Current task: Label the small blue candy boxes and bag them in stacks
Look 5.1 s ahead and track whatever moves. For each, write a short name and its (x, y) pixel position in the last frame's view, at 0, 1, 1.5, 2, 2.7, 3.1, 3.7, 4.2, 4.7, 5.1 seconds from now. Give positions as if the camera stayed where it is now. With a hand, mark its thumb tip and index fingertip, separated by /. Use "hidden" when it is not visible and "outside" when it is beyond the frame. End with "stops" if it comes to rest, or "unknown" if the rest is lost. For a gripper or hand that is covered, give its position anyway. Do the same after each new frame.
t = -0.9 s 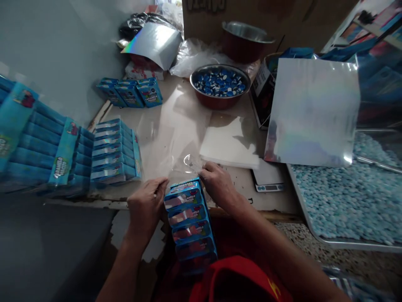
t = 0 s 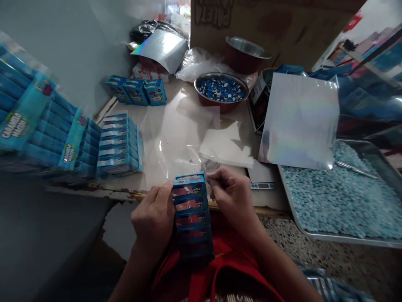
stack of blue candy boxes: (192, 216) (190, 216) (197, 227) (210, 227) (210, 222) (207, 221) (206, 222) (209, 227) (211, 233) (213, 229)
clear plastic bag: (187, 151) (180, 153) (197, 165) (211, 167) (216, 163) (211, 167) (207, 179) (209, 196) (212, 205) (217, 205)
left hand: (168, 190)/(172, 184) (171, 197)/(166, 195) (176, 206)/(173, 210) (194, 208)/(193, 213) (189, 201)/(189, 201) (186, 211)/(189, 208) (190, 228)/(190, 224) (190, 246)/(190, 250) (193, 244)/(190, 252) (192, 239)/(191, 246)
right hand: (210, 182)/(207, 185) (205, 187)/(202, 189) (215, 201)/(221, 212) (232, 208)/(229, 211) (233, 212)/(231, 212) (230, 210)/(230, 211) (226, 227)/(227, 230) (234, 242)/(237, 246) (239, 245)/(239, 255) (236, 250)/(237, 258)

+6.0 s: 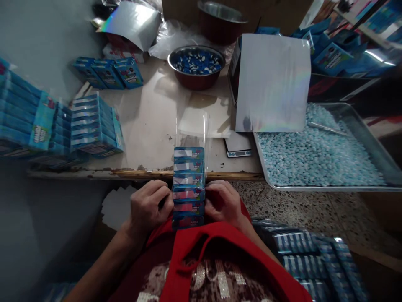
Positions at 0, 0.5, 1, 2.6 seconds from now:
stack of blue candy boxes: (188, 187) (189, 183) (187, 184) (192, 170)
clear plastic bag: (190, 169) (189, 168) (187, 170) (193, 160)
left hand: (170, 193)/(168, 199) (173, 194)/(185, 188) (158, 193)/(157, 180) unknown
right hand: (208, 197)/(206, 191) (212, 185)/(209, 189) (210, 195)/(211, 187) (201, 209)/(202, 176)

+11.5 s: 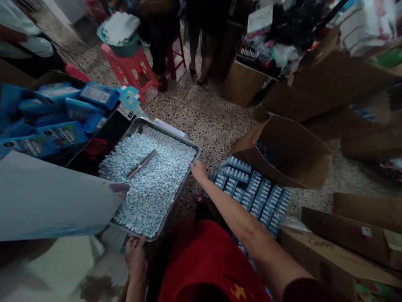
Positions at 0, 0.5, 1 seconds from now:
metal tray of light blue candies: (150, 178) (146, 175) (142, 186)
right hand: (190, 164)/(191, 167) (188, 163)/(189, 165) (172, 242)/(178, 247)

